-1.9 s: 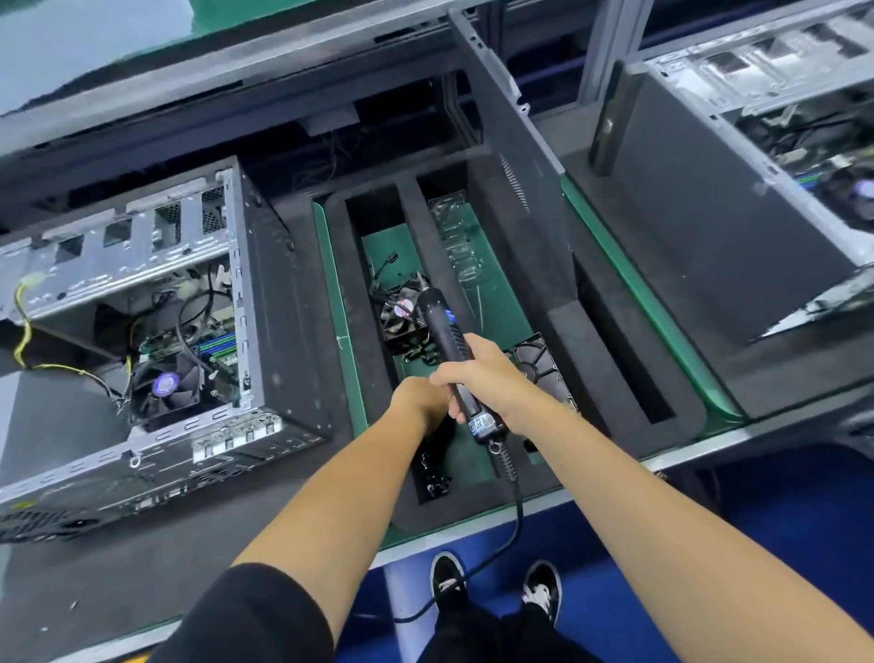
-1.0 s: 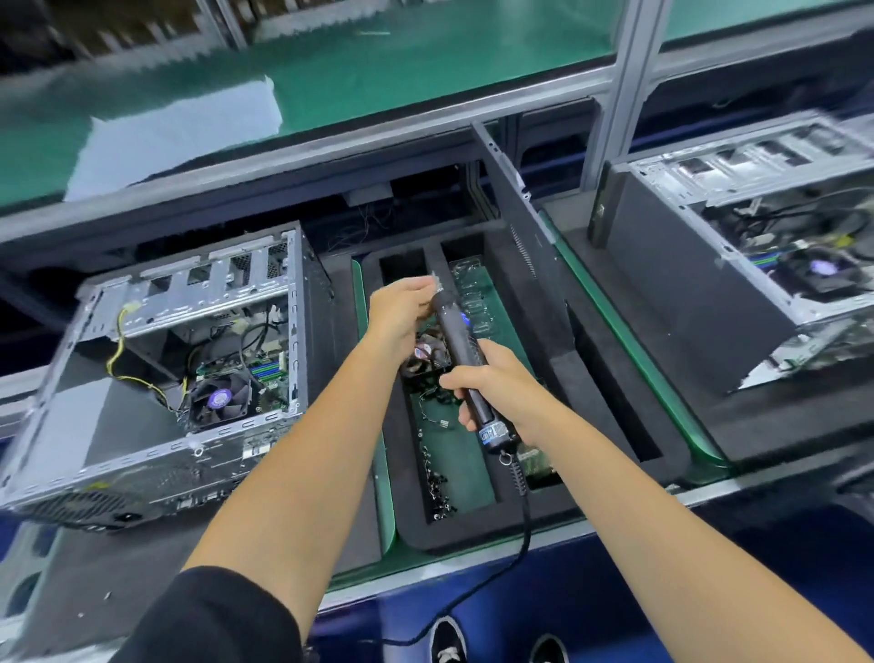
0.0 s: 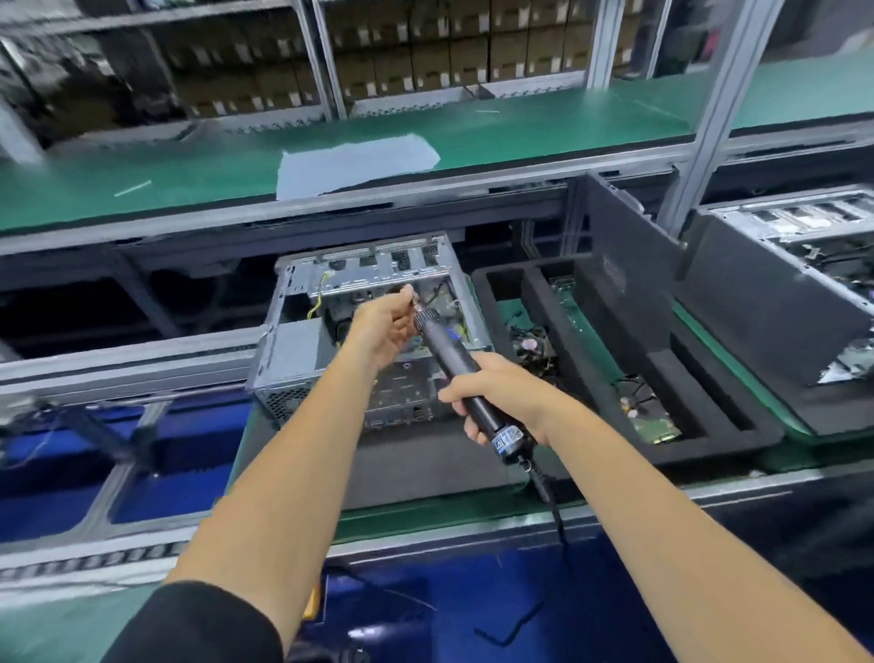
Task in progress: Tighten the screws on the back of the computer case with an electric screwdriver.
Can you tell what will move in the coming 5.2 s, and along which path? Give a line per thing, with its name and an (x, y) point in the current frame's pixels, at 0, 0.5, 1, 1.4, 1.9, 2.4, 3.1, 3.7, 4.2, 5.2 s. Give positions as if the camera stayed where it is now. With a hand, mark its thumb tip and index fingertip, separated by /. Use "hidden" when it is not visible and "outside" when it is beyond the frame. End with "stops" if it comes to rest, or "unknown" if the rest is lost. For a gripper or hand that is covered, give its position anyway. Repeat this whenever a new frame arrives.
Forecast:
black electric screwdriver: (471, 383) (340, 474) (341, 490) (332, 497) (323, 498) (321, 487) (312, 485) (306, 483) (309, 497) (610, 367)
small silver screw: (411, 290) (308, 381) (306, 399) (297, 394) (304, 397) (304, 391) hidden hidden hidden hidden
left hand: (415, 291)/(418, 300) (310, 377)/(307, 391) (312, 388)/(305, 405) (303, 381)/(305, 405) (297, 412)/(309, 411) (306, 399)/(322, 397) (304, 391)/(318, 394) (304, 390)/(316, 394) (309, 391)/(315, 398) (564, 295)/(582, 308)
right hand: (441, 395)/(449, 379) (306, 491)/(329, 473) (305, 504)/(330, 474) (297, 514)/(318, 490) (284, 513)/(306, 492) (284, 500)/(306, 478) (271, 492)/(297, 472) (263, 489)/(291, 472) (263, 504)/(291, 485) (585, 367)/(586, 349)

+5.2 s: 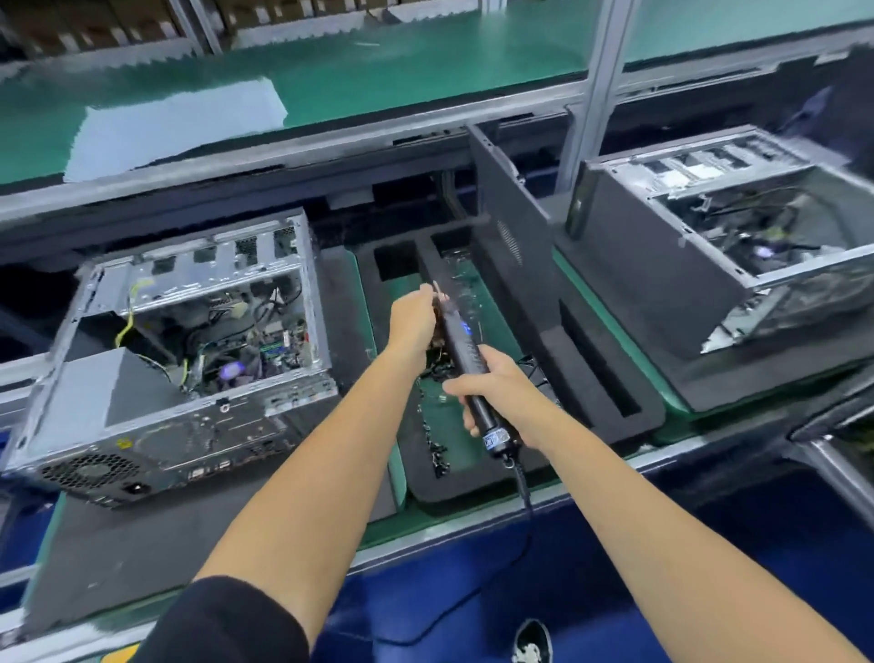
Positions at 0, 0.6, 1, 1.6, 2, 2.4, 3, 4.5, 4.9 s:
black electric screwdriver: (475, 379) (471, 364) (472, 362) (469, 368) (471, 366) (475, 359) (457, 366) (285, 382) (76, 541)
left hand: (427, 289)/(448, 304) (443, 385)/(439, 386) (440, 385)/(440, 395) (438, 392)/(438, 399) (440, 396)/(442, 399) (439, 382)/(441, 385) (384, 377)/(389, 378) (239, 252)/(247, 265) (67, 378)/(84, 391)
right hand: (443, 385)/(452, 356) (450, 371)/(457, 362) (450, 370)/(460, 358) (447, 376)/(457, 364) (449, 374)/(459, 363) (451, 369)/(465, 358) (429, 374)/(445, 349) (237, 404)/(265, 359) (2, 568)/(64, 491)

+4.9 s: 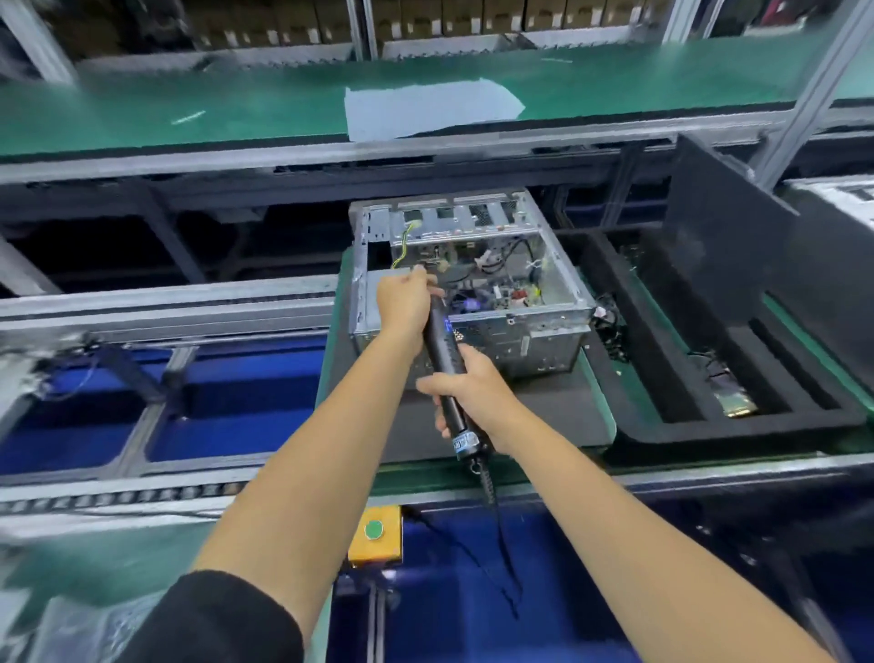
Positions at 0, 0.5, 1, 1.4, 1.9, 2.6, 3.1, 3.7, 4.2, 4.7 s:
black electric screwdriver: (453, 381) (405, 490) (399, 478) (399, 470) (398, 471) (393, 470) (389, 470) (390, 467) (418, 470) (447, 474)
left hand: (421, 273)/(438, 283) (379, 398)/(390, 400) (380, 401)/(389, 399) (377, 395)/(389, 394) (377, 395)/(388, 392) (375, 394)/(388, 391) (376, 395)/(387, 392) (376, 392)/(385, 391) (374, 384)/(382, 389) (371, 381)/(371, 399)
right hand: (418, 384)/(436, 347) (371, 503)/(386, 479) (367, 489)/(382, 471) (368, 480)/(383, 461) (366, 479)/(381, 461) (362, 483)/(378, 461) (362, 481)/(376, 461) (359, 475)/(373, 456) (387, 481)/(401, 460) (415, 481)/(429, 463)

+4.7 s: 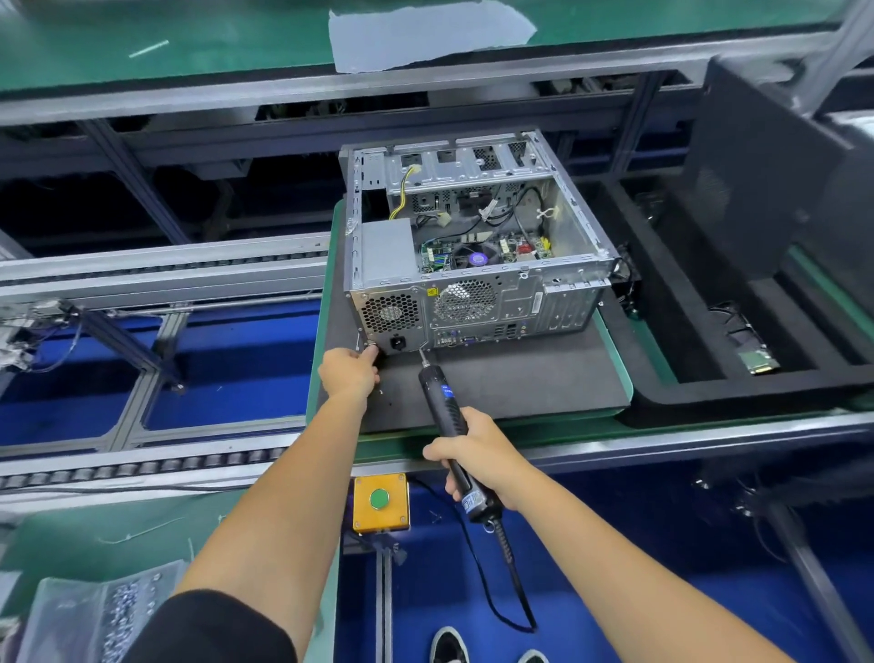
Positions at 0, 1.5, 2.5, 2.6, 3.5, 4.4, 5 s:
black electric screwdriver: (457, 442) (487, 427) (487, 428) (488, 428) (543, 435) (731, 334) (681, 289)
left hand: (371, 344)/(372, 363) (422, 344)/(407, 356) (416, 333)/(413, 361) (417, 326)/(412, 359) (510, 345)/(494, 377) (661, 306)/(664, 316) (639, 261)/(642, 266)
right hand: (424, 450)/(438, 430) (460, 435)/(472, 421) (462, 435)/(478, 420) (462, 437)/(478, 421) (517, 443)/(528, 430) (706, 339)/(722, 331) (662, 290)/(657, 274)

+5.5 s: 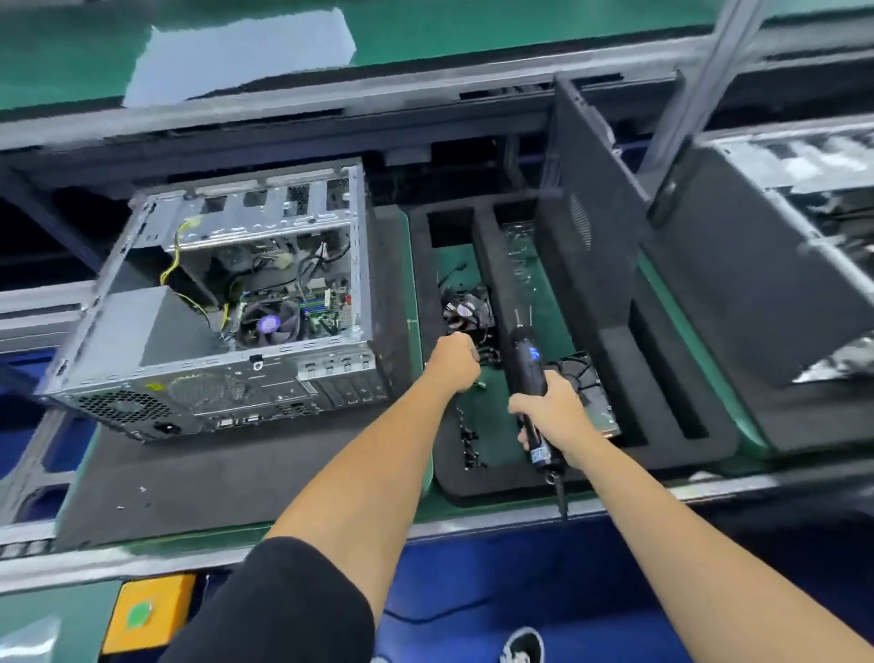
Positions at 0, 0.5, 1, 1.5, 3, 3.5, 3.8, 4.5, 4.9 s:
black electric screwdriver: (535, 401) (528, 390) (522, 387) (532, 393) (518, 407) (534, 405) (540, 396) (534, 393) (337, 458)
small silver screw: hidden hidden hidden hidden (483, 289) (498, 290) (509, 292) hidden hidden
left hand: (463, 362)/(475, 365) (480, 387)/(481, 388) (484, 390)/(482, 393) (495, 346)/(493, 340) (489, 284)/(487, 282) (500, 283)/(501, 284) (515, 280)/(519, 284) (511, 264)/(517, 270) (306, 279)/(323, 295)
right hand: (509, 406)/(524, 395) (505, 397)/(516, 384) (499, 394)/(512, 380) (508, 398)/(522, 388) (488, 422)/(505, 394) (506, 416)/(515, 388) (514, 405)/(522, 378) (504, 402)/(518, 379) (287, 464)/(310, 421)

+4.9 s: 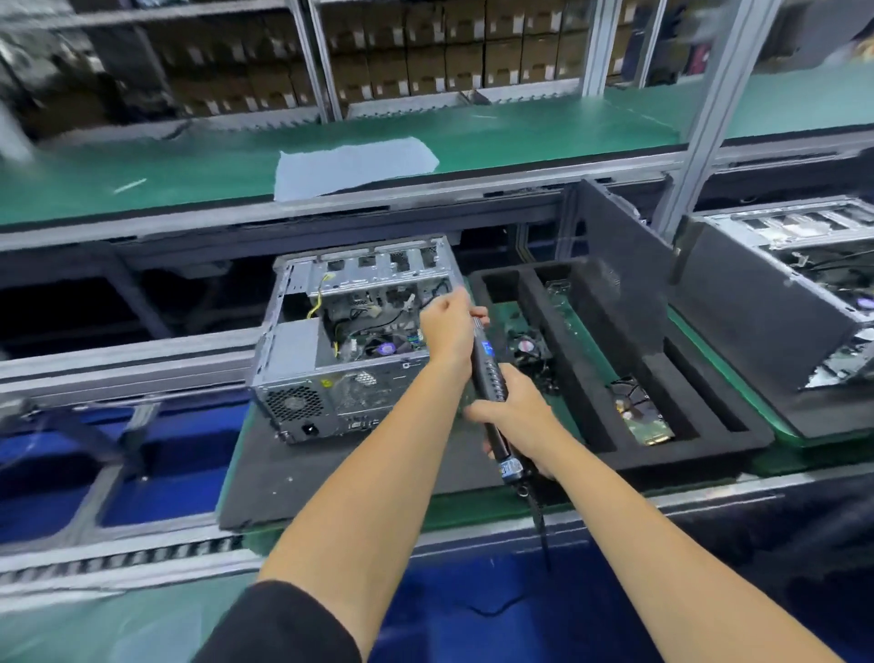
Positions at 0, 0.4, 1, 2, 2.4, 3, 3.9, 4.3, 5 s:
black electric screwdriver: (496, 406) (341, 527) (334, 536) (344, 522) (344, 522) (358, 528) (534, 422) (564, 334) (584, 296)
left hand: (460, 294)/(474, 304) (317, 413)/(323, 415) (315, 450)/(316, 468) (321, 445)/(322, 469) (320, 444)/(329, 465) (325, 444)/(331, 458) (496, 373)/(509, 380) (519, 303)/(530, 309) (553, 285)/(559, 288)
right hand: (463, 409)/(473, 384) (308, 541)/(328, 511) (303, 550)/(321, 524) (314, 532)/(329, 511) (316, 533)/(333, 509) (321, 541)/(348, 518) (505, 419)/(521, 414) (535, 335)/(544, 320) (564, 300)/(567, 290)

